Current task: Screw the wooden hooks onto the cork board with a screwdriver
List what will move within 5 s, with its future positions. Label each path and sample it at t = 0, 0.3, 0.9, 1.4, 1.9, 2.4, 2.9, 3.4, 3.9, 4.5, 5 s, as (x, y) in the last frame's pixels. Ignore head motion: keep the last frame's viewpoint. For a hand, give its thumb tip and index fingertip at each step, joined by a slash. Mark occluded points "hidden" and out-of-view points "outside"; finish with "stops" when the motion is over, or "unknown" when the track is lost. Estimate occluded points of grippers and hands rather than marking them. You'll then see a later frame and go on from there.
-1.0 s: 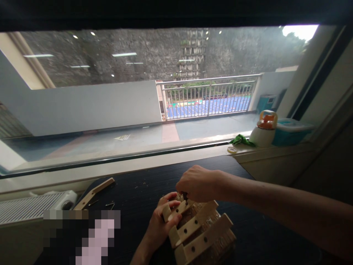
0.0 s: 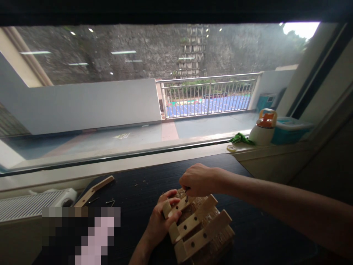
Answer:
small black-handled screwdriver: (186, 191) (187, 191) (186, 192) (185, 194) (186, 194) (188, 191) (195, 192) (192, 188) (190, 189) (185, 197) (188, 194)
left hand: (179, 212)/(181, 202) (179, 211)/(181, 203) (179, 211)/(181, 203) (180, 212)/(181, 201) (179, 212)/(181, 203) (179, 212)/(181, 202) (180, 222)/(183, 208) stops
right hand: (190, 191)/(188, 192) (190, 190)/(185, 191) (185, 190)/(187, 190) (186, 191)/(188, 193) (191, 192)/(189, 195) (192, 191)/(191, 192) (195, 195)/(196, 193) (190, 186)/(193, 188) (187, 189)/(192, 194) (185, 196)/(187, 201) (186, 192)/(190, 197)

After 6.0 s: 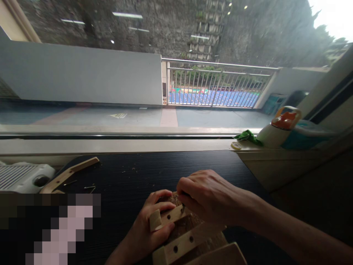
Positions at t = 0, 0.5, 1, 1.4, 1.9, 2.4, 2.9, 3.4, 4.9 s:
small black-handled screwdriver: (186, 200) (188, 193) (185, 200) (187, 197) (188, 205) (183, 208) (181, 208) (185, 202) (186, 205)
right hand: (182, 197)/(186, 201) (188, 182)/(192, 187) (184, 191)/(189, 196) (185, 186)/(191, 186) (195, 207)/(192, 208) (186, 204)/(186, 210) (185, 205)/(182, 202) (185, 206)/(184, 198) (183, 206)/(193, 202)

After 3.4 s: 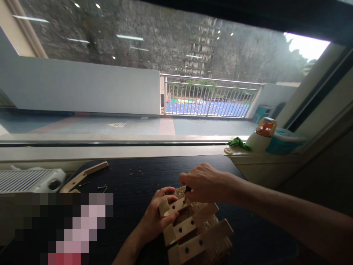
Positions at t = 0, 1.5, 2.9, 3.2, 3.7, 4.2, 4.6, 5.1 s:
small black-handled screwdriver: (188, 189) (188, 191) (187, 194) (189, 192) (190, 190) (186, 195) (191, 190) (193, 185)
right hand: (187, 191)/(187, 187) (187, 191)/(193, 190) (183, 188)/(192, 189) (191, 193)/(188, 191) (188, 188)/(193, 190) (191, 192)/(192, 197) (191, 189)/(196, 191) (197, 186)/(197, 189)

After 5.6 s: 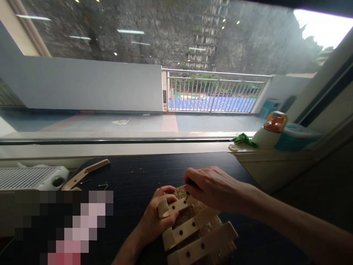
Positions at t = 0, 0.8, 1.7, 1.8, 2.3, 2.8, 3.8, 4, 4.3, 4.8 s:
small black-handled screwdriver: (190, 187) (186, 194) (186, 190) (187, 189) (188, 197) (184, 198) (186, 199) (184, 199) (188, 195) (186, 197)
right hand: (188, 184)/(192, 186) (186, 197)/(187, 199) (185, 191)/(187, 191) (184, 188)/(187, 188) (193, 195)/(193, 199) (184, 194)/(190, 195) (191, 198)/(190, 200) (190, 197)/(189, 201) (189, 195)/(193, 192) (190, 196)/(189, 197)

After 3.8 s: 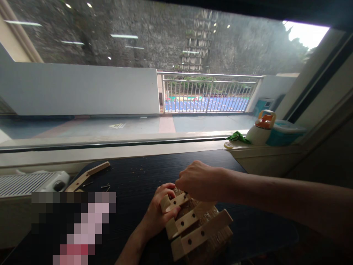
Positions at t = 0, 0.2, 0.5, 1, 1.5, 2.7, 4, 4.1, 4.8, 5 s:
small black-handled screwdriver: (185, 192) (184, 192) (187, 189) (186, 190) (187, 191) (187, 186) (187, 189) (187, 187) stops
left hand: (175, 208)/(175, 202) (175, 208)/(175, 201) (175, 208)/(175, 202) (175, 208)/(176, 201) (175, 208)/(176, 202) (176, 207)/(176, 202) (98, 198)/(103, 189) (103, 199)/(105, 192) outside/(64, 261) outside
right hand: (189, 190)/(189, 193) (189, 190)/(189, 194) (188, 189)/(191, 186) (189, 189)/(188, 190) (190, 190)/(188, 191) (186, 186)/(193, 186) (192, 187)/(189, 191) stops

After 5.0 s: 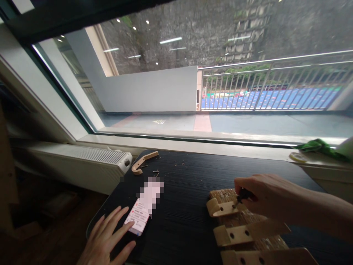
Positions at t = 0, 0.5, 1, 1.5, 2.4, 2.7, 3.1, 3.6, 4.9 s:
small black-handled screwdriver: (243, 194) (244, 194) (244, 193) (246, 196) (236, 201) (238, 191) (238, 201) (241, 195) (240, 190)
left hand: (129, 244)/(135, 223) (127, 203)/(132, 191) (130, 238)/(137, 221) (211, 213)/(210, 186) (235, 222)/(236, 208) (233, 221)/(237, 212) (230, 216)/(236, 213) (228, 215)/(237, 212) (229, 215)/(237, 216)
right hand: (251, 198)/(248, 200) (252, 198)/(248, 201) (251, 197)/(247, 200) (251, 195)/(250, 203) (244, 203)/(242, 207) (240, 193)/(243, 198) (242, 202)/(245, 207) (246, 197)/(241, 193) (237, 190)/(244, 190)

